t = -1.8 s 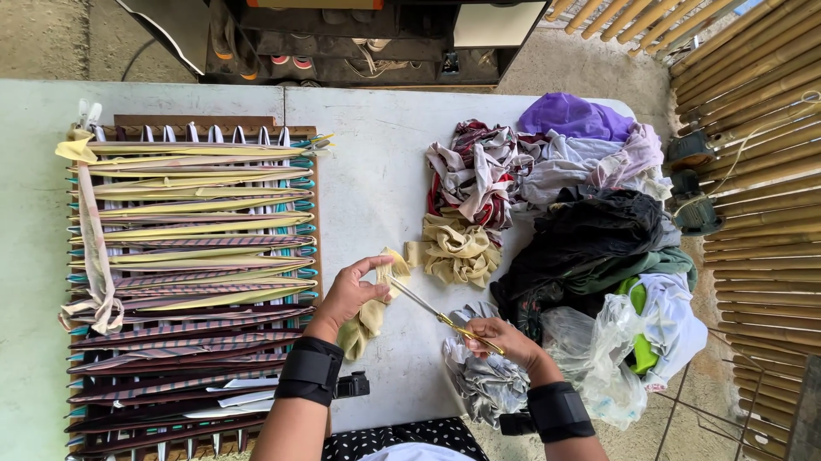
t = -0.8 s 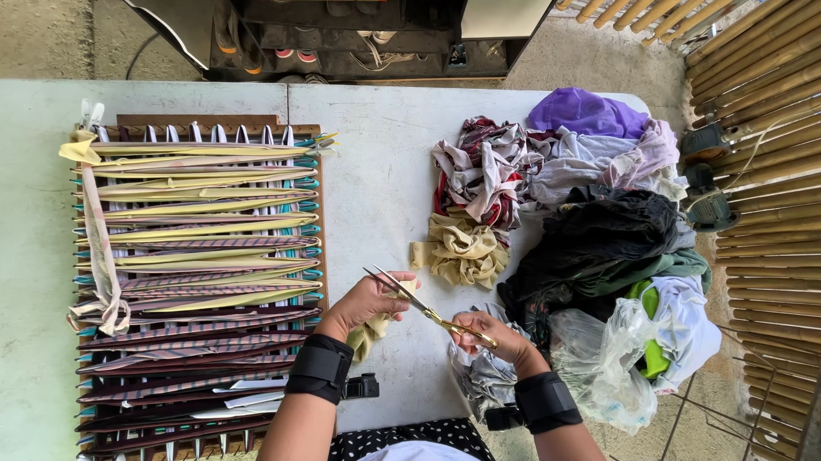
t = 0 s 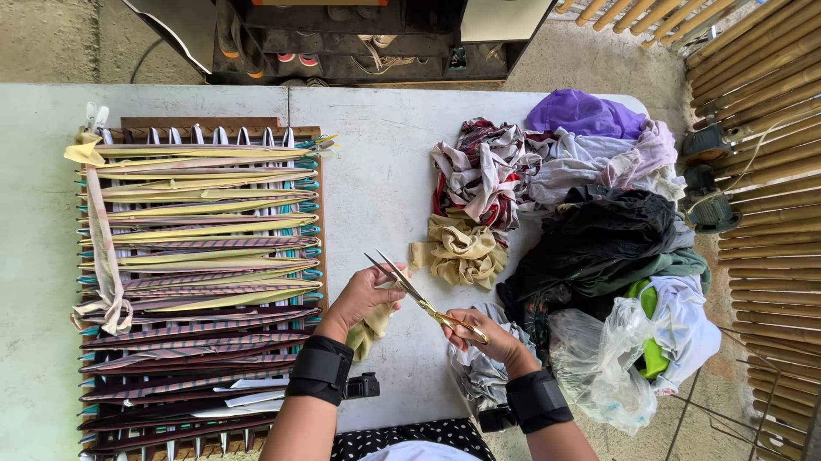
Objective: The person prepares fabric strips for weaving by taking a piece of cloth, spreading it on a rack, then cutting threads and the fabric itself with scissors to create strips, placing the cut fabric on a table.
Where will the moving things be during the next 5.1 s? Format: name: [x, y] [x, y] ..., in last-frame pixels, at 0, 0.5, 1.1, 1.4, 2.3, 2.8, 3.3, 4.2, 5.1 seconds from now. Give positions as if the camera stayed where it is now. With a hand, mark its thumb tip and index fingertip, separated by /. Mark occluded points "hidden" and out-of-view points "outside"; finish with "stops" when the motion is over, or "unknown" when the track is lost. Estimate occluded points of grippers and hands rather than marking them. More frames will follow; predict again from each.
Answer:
gold-handled scissors: [425, 305] [433, 286] [419, 296] [416, 294] [418, 286] [417, 285] [414, 286] [418, 246] [415, 238]
short pale yellow fabric strip: [382, 311] [399, 292] stops
left hand: [404, 293]/[406, 267] [392, 287]/[397, 275] [382, 265]/[386, 275] [385, 268]/[389, 279] [388, 266]/[391, 269] [386, 262]/[388, 265] [387, 263]/[389, 266] [399, 280]/[393, 272] [395, 270]/[389, 265]
right hand: [451, 330]/[448, 337] [451, 313]/[452, 323] [433, 333]/[439, 328] [429, 331]/[436, 326] [431, 317]/[437, 322] [425, 323]/[439, 317] [421, 328]/[437, 322] [408, 290]/[417, 282] [401, 275]/[409, 272]

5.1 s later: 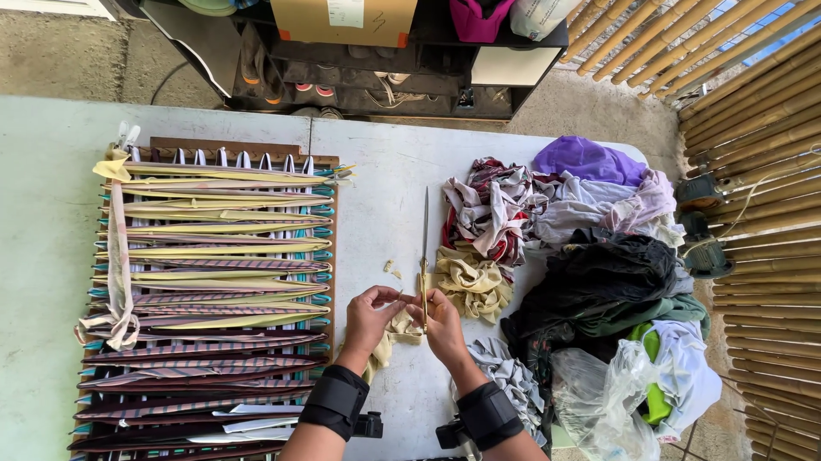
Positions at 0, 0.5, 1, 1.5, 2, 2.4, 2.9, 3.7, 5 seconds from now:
gold-handled scissors: [423, 269] [420, 299] [419, 319] [415, 316] [414, 317] [414, 317] [433, 287] [566, 275] [435, 305]
short pale yellow fabric strip: [403, 323] [399, 327] [398, 325] [399, 323] [398, 325] [398, 323] [408, 328] [437, 312] [410, 320]
left hand: [402, 300]/[396, 295] [390, 290]/[390, 288] [387, 291]/[390, 289] [388, 290]/[391, 290] [388, 289]/[391, 289] [388, 289]/[390, 290] [411, 307]/[410, 305] [352, 320]/[347, 323] [400, 287]/[389, 269]
right hand: [409, 305]/[416, 303] [426, 342]/[435, 335] [422, 362]/[437, 349] [419, 357]/[434, 351] [419, 357]/[432, 355] [419, 356]/[431, 355] [419, 331]/[427, 322] [529, 302]/[542, 299] [436, 350]/[451, 340]

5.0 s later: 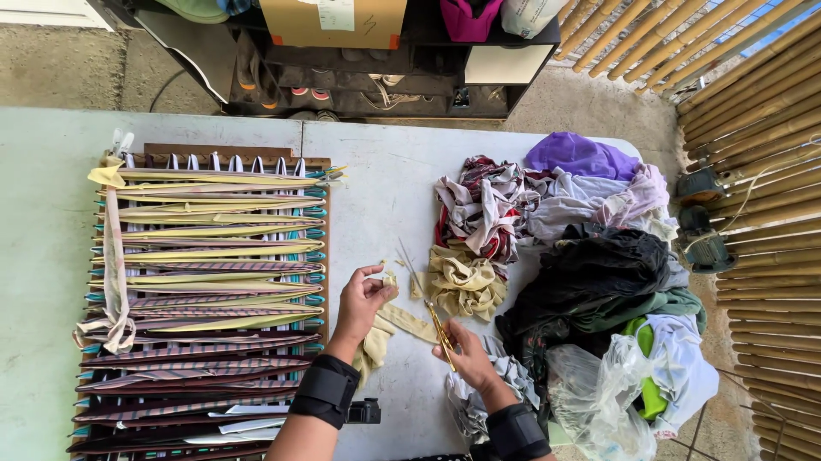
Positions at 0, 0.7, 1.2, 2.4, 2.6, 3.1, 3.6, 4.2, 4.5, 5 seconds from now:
gold-handled scissors: [428, 305] [418, 312] [414, 312] [432, 268] [427, 297] [419, 317] [416, 314] [410, 308] [426, 290] [491, 307]
short pale yellow fabric strip: [404, 320] [403, 318] [402, 315] [405, 318] [399, 318] [401, 318] [401, 319] [397, 317] [403, 330] [415, 353]
left hand: [393, 287]/[383, 270] [391, 287]/[393, 289] [386, 285]/[390, 286] [397, 294]/[396, 292] [389, 288]/[391, 283] [389, 288]/[394, 288] [387, 289]/[391, 287] [386, 285]/[389, 287] [409, 316]/[410, 316] [441, 332]/[452, 315]
right hand: [431, 350]/[445, 340] [421, 358]/[438, 346] [419, 353]/[436, 351] [422, 297]/[423, 298] [424, 339]/[440, 328] [417, 360]/[436, 346] [419, 355]/[436, 347] [415, 348]/[430, 348] [418, 333]/[428, 331] [472, 324]/[476, 327]

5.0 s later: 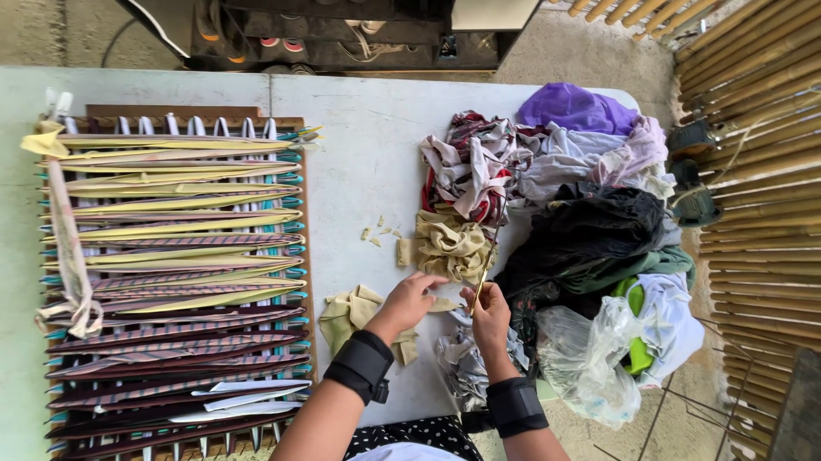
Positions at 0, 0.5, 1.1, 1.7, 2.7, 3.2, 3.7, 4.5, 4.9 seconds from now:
gold-handled scissors: [485, 271] [485, 276] [453, 250] [464, 245] [452, 239] [457, 236] [466, 237] [458, 241] [420, 235]
long pale yellow fabric strip: hidden [434, 263] [411, 278] [406, 262] [382, 263] [359, 257] [377, 256] [392, 253] [358, 240]
bundle of pale yellow fabric strips: [454, 246] [454, 246] [454, 246] [437, 253] [426, 257] [412, 260] [406, 249] [413, 241] [407, 246]
left hand: [435, 298]/[446, 281] [431, 266]/[426, 261] [381, 278]/[382, 281] [389, 289]/[393, 278] [349, 252]/[348, 255] [288, 247]/[291, 248] [346, 255]/[345, 248] [401, 238]/[400, 250] [310, 223]/[320, 225]
right hand: [466, 289]/[470, 292] [468, 300]/[472, 302] [437, 284]/[443, 270] [454, 270]/[463, 256] [437, 275]/[447, 261] [458, 270]/[463, 260] [454, 268]/[460, 260] [436, 267]/[445, 258] [406, 280]/[423, 269]

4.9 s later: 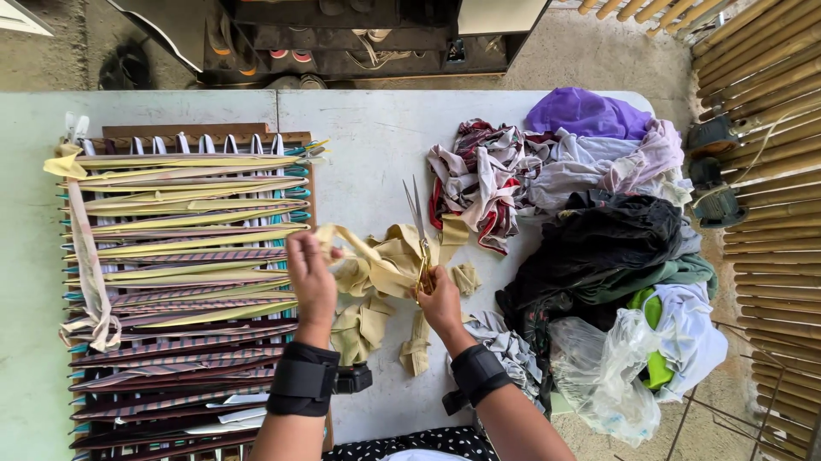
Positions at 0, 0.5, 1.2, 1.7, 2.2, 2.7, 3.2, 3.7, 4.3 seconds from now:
gold-handled scissors: [423, 246] [594, 228] [451, 257] [422, 302] [484, 284] [507, 288] [481, 275] [465, 274] [496, 269]
long pale yellow fabric strip: [362, 252] [301, 244] [338, 258] [317, 187] [343, 217] [303, 233] [354, 241] [356, 235] [427, 215]
bundle of pale yellow fabric strips: [410, 259] [442, 255] [432, 253] [432, 253] [476, 238] [481, 244] stops
left hand: [314, 237]/[324, 238] [214, 259]/[219, 259] [348, 250]/[346, 241] [263, 175]/[279, 187] [254, 206]/[272, 221] [174, 210]/[199, 219] [395, 257]/[404, 247] [413, 250]/[421, 230] [439, 247]/[445, 231]
right hand: [409, 291]/[426, 280] [558, 262]/[573, 259] [449, 289]/[447, 290] [435, 325]/[434, 326] [484, 307]/[483, 309] [513, 312]/[514, 315] [493, 305]/[497, 313] [485, 314]/[473, 309] [505, 301]/[494, 300]

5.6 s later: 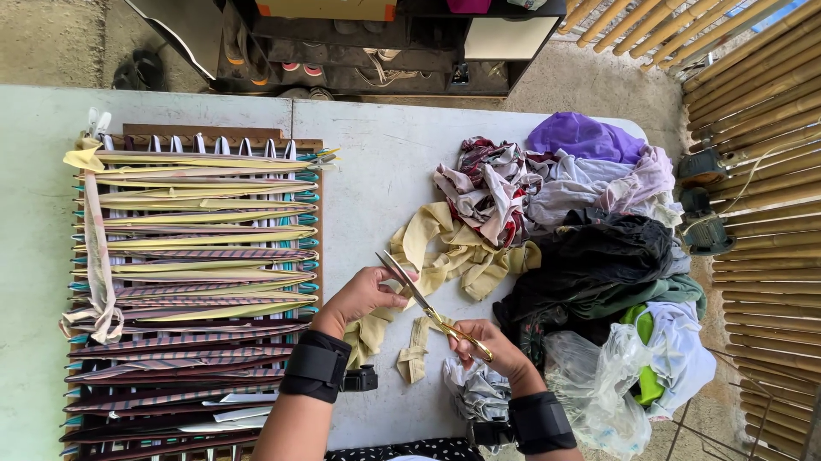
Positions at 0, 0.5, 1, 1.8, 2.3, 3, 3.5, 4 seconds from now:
gold-handled scissors: [430, 311] [448, 276] [443, 305] [427, 287] [428, 290] [429, 285] [440, 285] [436, 285]
long pale yellow fabric strip: [417, 250] [414, 285] [399, 281] [404, 286] stops
left hand: [405, 303]/[417, 277] [381, 334]/[398, 332] [393, 278]/[399, 272] [401, 262]/[386, 245] [401, 261]/[388, 245] [407, 261]/[396, 247] [400, 252]/[397, 248] [402, 257]/[395, 246]
right hand: [458, 345]/[454, 349] [450, 306]/[453, 313] [447, 332]/[459, 341] [435, 331]/[450, 323] [443, 325]/[445, 326] [437, 323]/[446, 324] [442, 326]/[456, 316] [437, 329]/[457, 315]

